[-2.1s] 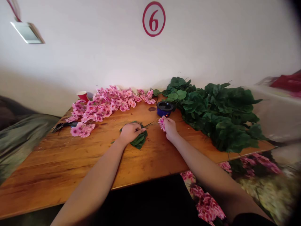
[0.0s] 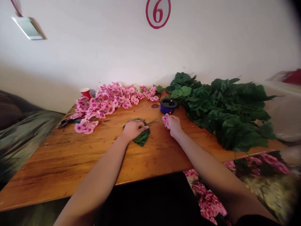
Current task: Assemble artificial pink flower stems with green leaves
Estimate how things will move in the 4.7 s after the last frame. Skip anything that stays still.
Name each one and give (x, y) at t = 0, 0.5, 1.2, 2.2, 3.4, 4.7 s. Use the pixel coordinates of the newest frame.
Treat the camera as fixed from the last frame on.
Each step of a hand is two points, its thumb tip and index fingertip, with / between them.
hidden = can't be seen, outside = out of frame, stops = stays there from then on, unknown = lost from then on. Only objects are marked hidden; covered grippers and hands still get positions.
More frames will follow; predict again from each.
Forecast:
green leafy stem: (140, 134) (141, 134) (139, 134) (134, 137) (132, 137) (134, 123)
pink flower cluster: (166, 121) (165, 120) hidden (158, 127) (155, 126) hidden
left hand: (148, 127)/(143, 130) (149, 127)/(143, 130) (147, 127)/(142, 129) (148, 130)/(148, 133) (148, 129)/(147, 133) (140, 118)/(145, 117)

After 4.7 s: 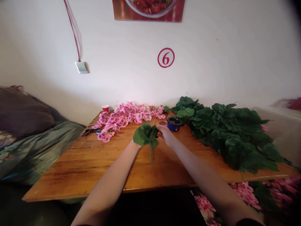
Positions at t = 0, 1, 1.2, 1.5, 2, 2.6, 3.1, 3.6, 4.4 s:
green leafy stem: (147, 135) (148, 138) (148, 141) (149, 143) (151, 144) (154, 137) (154, 139) stops
pink flower cluster: hidden (150, 122) (152, 125) (153, 126) (154, 127) (158, 118) (162, 115) (162, 116) (159, 118)
left hand: (152, 131)/(155, 131) (148, 129)/(148, 132) (151, 135)/(150, 135) (156, 139)/(155, 138) (155, 142)/(155, 135) (154, 133)/(153, 135) (157, 133)/(151, 138) (156, 137)/(156, 136) (151, 135)/(149, 137)
right hand: (156, 126)/(155, 130) (154, 132)/(157, 136) (153, 134)/(157, 138) (153, 134)/(156, 138) (155, 132)/(157, 137) (158, 130)/(158, 134) (159, 130)/(160, 133) (159, 130)/(160, 134) (160, 130)/(160, 130)

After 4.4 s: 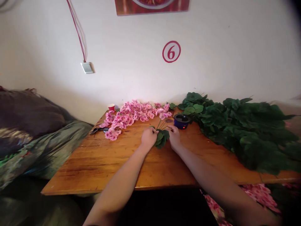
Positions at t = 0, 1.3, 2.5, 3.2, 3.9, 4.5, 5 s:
green leafy stem: (161, 137) (157, 139) (159, 137) (153, 133) stops
pink flower cluster: (165, 116) hidden hidden hidden (173, 121) stops
pink flower cluster: hidden (160, 116) (177, 116) (169, 122) (162, 123) (165, 123) (170, 127)
left hand: (157, 132)/(156, 135) (157, 137)/(156, 137) (158, 126)/(158, 129) (164, 129)/(164, 123) (160, 125)/(161, 125) (161, 127)/(159, 130) (168, 129)/(164, 131)
right hand: (167, 127)/(167, 128) (161, 113)/(163, 112) (177, 116)/(173, 119) (164, 123)/(166, 127) (161, 125)/(162, 130) (171, 120)/(167, 116) (171, 121)/(170, 125)

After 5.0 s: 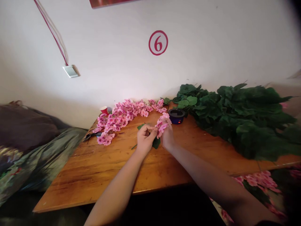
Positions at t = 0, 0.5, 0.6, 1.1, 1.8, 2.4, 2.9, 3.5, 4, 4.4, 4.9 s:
pink flower cluster: (161, 126) (156, 127) (156, 127) (156, 125) (155, 131) (151, 132) (155, 132) (156, 131) (157, 133) (154, 132) (154, 133)
left hand: (158, 129)/(155, 132) (160, 132)/(158, 124) (160, 132)/(158, 125) (153, 128)/(155, 126) (153, 128)/(155, 130) (150, 126)/(151, 131) (156, 129)/(155, 133) (155, 128)/(159, 126) (155, 128)/(160, 130) (151, 127)/(155, 127) (154, 129)/(154, 125)
right hand: (162, 119)/(161, 124) (154, 123)/(151, 125) (153, 123)/(151, 125) (161, 117)/(153, 123) (154, 125)/(153, 127) (152, 128)/(151, 130) (155, 128)/(153, 132) (155, 126)/(153, 130) (161, 125)/(153, 131) (154, 128)/(152, 130) (155, 128)/(152, 131)

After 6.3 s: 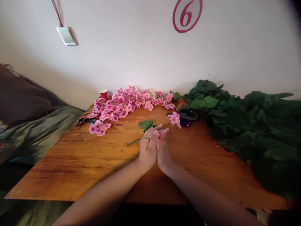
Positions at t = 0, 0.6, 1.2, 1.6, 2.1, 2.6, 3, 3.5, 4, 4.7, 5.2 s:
green leafy stem: (147, 128) (147, 128) (147, 128) (155, 136) (156, 135) (156, 135) (155, 136) (153, 140) (153, 139) stops
pink flower cluster: (174, 119) (174, 119) (174, 119) (175, 117) (176, 117) (177, 118) (178, 121) (179, 129) (177, 128) (177, 126) (178, 129)
pink flower cluster: (158, 138) (159, 133) (195, 105) (191, 108) (188, 109) (193, 104) (197, 98) (195, 102) (196, 101) (194, 103) (183, 117)
left hand: (156, 131)/(166, 131) (155, 130)/(167, 127) (140, 119)/(143, 121) (152, 127)/(155, 129) (152, 127)/(155, 129) (159, 133)/(163, 127) (159, 130)/(160, 129) (158, 132)/(158, 130) (161, 140)/(161, 139) (155, 134)/(150, 134) (156, 136)/(152, 136)
right hand: (163, 131)/(149, 132) (165, 127)/(158, 138) (196, 97)/(198, 108) (189, 104)/(194, 111) (187, 108)/(190, 110) (192, 100)/(195, 108) (199, 92)/(200, 100) (196, 96)/(198, 104) (197, 94)/(199, 103) (197, 96)/(197, 106) (188, 108)/(186, 121)

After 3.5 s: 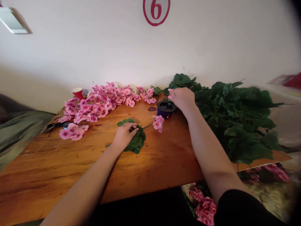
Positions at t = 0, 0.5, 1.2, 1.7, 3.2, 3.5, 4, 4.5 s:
pink flower cluster: (158, 123) (156, 122) (157, 120) (157, 123) (153, 122) (152, 121) (152, 121) (154, 118)
pink flower cluster: (170, 96) (171, 95) (169, 97) (157, 111) (156, 125) (155, 125) (154, 125) (149, 121)
left hand: (138, 129)/(138, 127) (142, 136)/(142, 135) (136, 131)/(131, 132) (137, 133)/(133, 134) (139, 132)/(134, 133) (138, 131)/(134, 133) (138, 132)/(134, 134) (140, 132)/(139, 133)
right hand: (170, 90)/(174, 98) (171, 88)/(174, 97) (171, 90)/(172, 100) (160, 103)/(161, 115) (155, 117)/(158, 128) (155, 117)/(156, 128) (154, 118)/(156, 129) (148, 126)/(150, 123)

